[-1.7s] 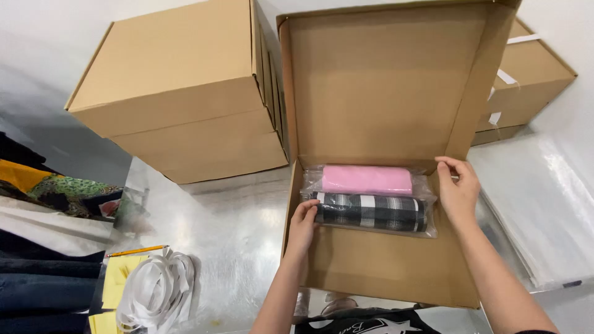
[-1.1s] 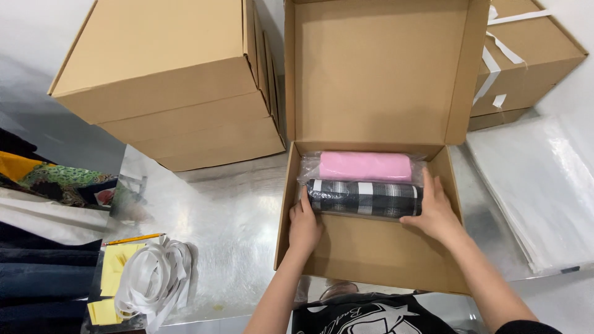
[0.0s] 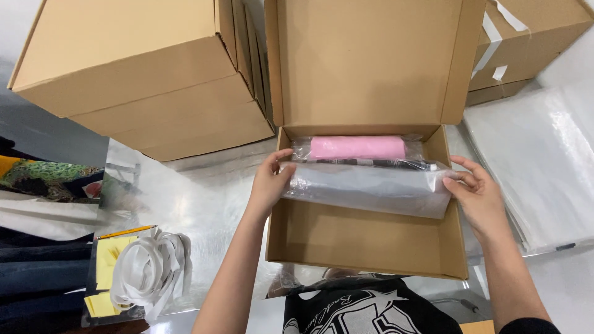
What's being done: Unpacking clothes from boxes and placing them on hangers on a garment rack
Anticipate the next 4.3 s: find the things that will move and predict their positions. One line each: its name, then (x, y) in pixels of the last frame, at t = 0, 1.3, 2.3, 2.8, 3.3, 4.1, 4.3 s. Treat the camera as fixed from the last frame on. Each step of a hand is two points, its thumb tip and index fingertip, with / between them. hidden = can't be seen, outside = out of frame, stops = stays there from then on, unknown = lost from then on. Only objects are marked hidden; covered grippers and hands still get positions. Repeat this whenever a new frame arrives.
clear plastic zip bag: (367, 187) (352, 317) (351, 315) (340, 311) (346, 308) outside outside
left hand: (293, 165)/(294, 152) outside/(262, 318) outside outside outside outside outside
right hand: (445, 181)/(451, 158) outside outside outside outside outside outside

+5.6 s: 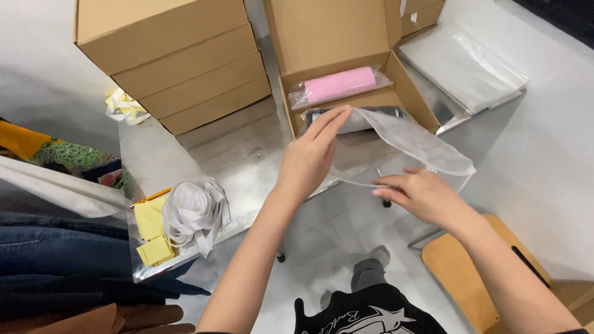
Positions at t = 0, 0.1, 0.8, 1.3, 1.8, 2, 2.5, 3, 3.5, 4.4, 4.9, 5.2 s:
black-and-white plaid garment: (357, 118) (357, 118) (356, 122) (356, 103) (339, 42) (334, 50) (363, 61) (427, 67) (362, 63) (257, 300) outside outside
clear plastic zip bag: (394, 148) (398, 157) (383, 175) (398, 149) (403, 75) (404, 78) (341, 108) (304, 105) (278, 111) stops
left hand: (328, 138)/(348, 113) (332, 132)/(355, 105) (311, 105)/(320, 103) (313, 75)/(319, 71) (320, 68)/(312, 75) (312, 79)/(313, 85) (243, 99)/(245, 107) (228, 126)/(233, 136) (282, 95)/(272, 89) (246, 313)/(248, 312) outside outside
right hand: (378, 191)/(377, 183) (371, 164)/(365, 162) (361, 143)/(353, 109) (356, 116)/(346, 89) (319, 43)/(330, 44) (317, 63)/(323, 64) (358, 65)/(351, 53) (424, 62)/(434, 58) (365, 74)/(368, 43) (260, 288)/(247, 268) outside outside

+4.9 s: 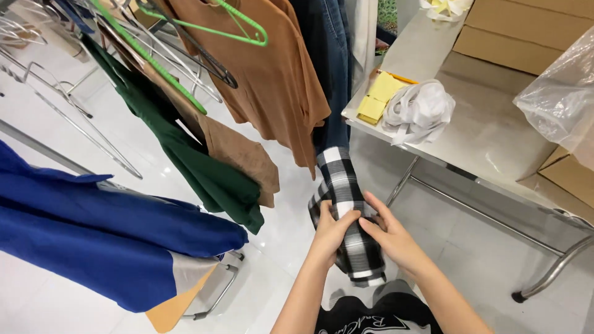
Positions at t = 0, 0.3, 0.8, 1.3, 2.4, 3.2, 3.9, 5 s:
black-and-white plaid garment: (348, 213) (370, 220) (363, 238) (374, 243) (374, 244) (376, 235) (330, 212) (263, 163)
green plastic hanger: (215, 22) (215, 22) (215, 22) (215, 22) (215, 22) (215, 22) (215, 22) outside
left hand: (357, 212)/(343, 207) (337, 210)/(342, 199) (371, 215)/(363, 215) (370, 226)/(370, 221) (366, 226)/(358, 216) (371, 221)/(379, 214) (354, 245)/(343, 192) (243, 107)/(248, 101)
right hand: (363, 220)/(365, 193) (360, 212)/(375, 189) (367, 220)/(377, 201) (383, 210)/(368, 215) (369, 222)/(373, 206) (391, 217)/(380, 210) (356, 176)/(337, 189) (243, 22)/outside

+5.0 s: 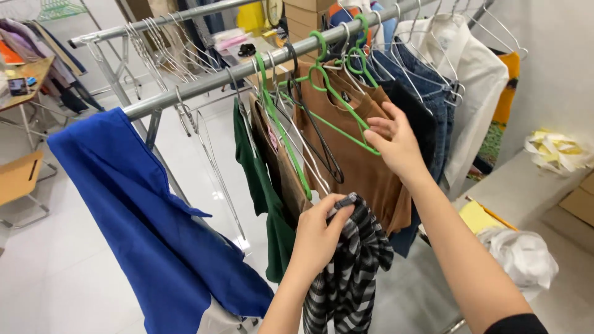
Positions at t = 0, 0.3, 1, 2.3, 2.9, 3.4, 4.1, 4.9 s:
black-and-white plaid garment: (351, 264) (340, 243) (353, 263) outside outside outside outside outside
green plastic hanger: (329, 104) (323, 103) (358, 132) outside (519, 318) (520, 325) (418, 328) outside
left hand: (350, 208)/(355, 203) (341, 189)/(345, 184) (364, 225)/(371, 214) (372, 293)/(376, 289) (372, 294)/(375, 289) (364, 300)/(370, 296) (364, 285)/(371, 278) (347, 296)/(353, 287)
right hand: (366, 134)/(385, 104) (334, 130)/(342, 102) (385, 162)/(387, 154) (512, 294)/(490, 294) (548, 309)/(545, 326) (518, 307)/(523, 328) (446, 315)/outside (422, 310)/(430, 307)

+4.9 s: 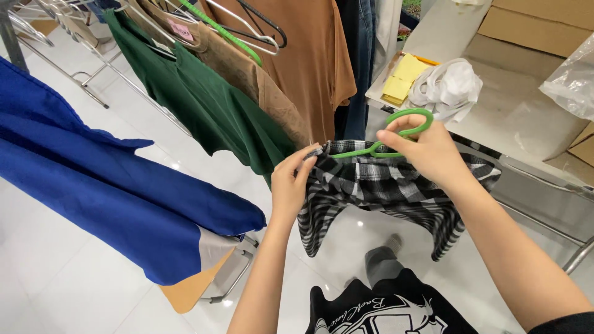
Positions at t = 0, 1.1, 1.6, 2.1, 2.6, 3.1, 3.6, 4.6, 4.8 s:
black-and-white plaid garment: (385, 190) (401, 192) (390, 125) outside outside outside stops
clear plastic zip bag: hidden (561, 73) (561, 73) (561, 73) (561, 73) (561, 73) (561, 73) outside outside
green plastic hanger: (382, 150) (376, 131) (345, 55) outside outside outside hidden hidden hidden
left hand: (315, 157)/(319, 148) (331, 129)/(338, 126) (286, 98)/(275, 84) (280, 64)/(291, 62) (296, 75)/(301, 74) (401, 144)/(401, 134) (589, 172)/(593, 177) outside outside
right hand: (380, 137)/(387, 133) (466, 191)/(442, 178) (431, 117)/(415, 99) outside (300, 27)/(292, 5) (447, 146)/(443, 128) outside outside outside

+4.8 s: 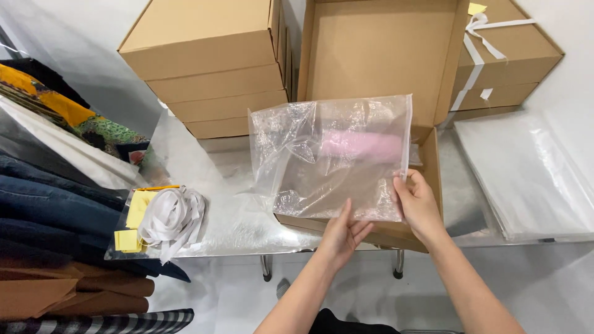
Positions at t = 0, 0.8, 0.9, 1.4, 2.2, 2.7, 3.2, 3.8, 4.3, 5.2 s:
clear plastic zip bag: (329, 160) (352, 198) (354, 196) (362, 211) (358, 228) (360, 237) (363, 221) (356, 223) (356, 225) (338, 186)
left hand: (350, 201)/(356, 210) (257, 222)/(265, 221) (247, 221)/(257, 218) (254, 241)/(257, 237) (252, 228)/(263, 235) (255, 236)/(262, 249) (263, 222)/(266, 234) (260, 208)/(262, 208) (257, 204)/(262, 198) (216, 188)/(217, 209)
right hand: (396, 176)/(394, 174) (450, 227)/(448, 220) (451, 226)/(447, 223) (462, 244)/(458, 242) (462, 221)/(462, 216) (464, 225)/(461, 221) (462, 218)/(457, 222) (451, 204)/(451, 195) (462, 187)/(455, 190) (411, 100)/(412, 113)

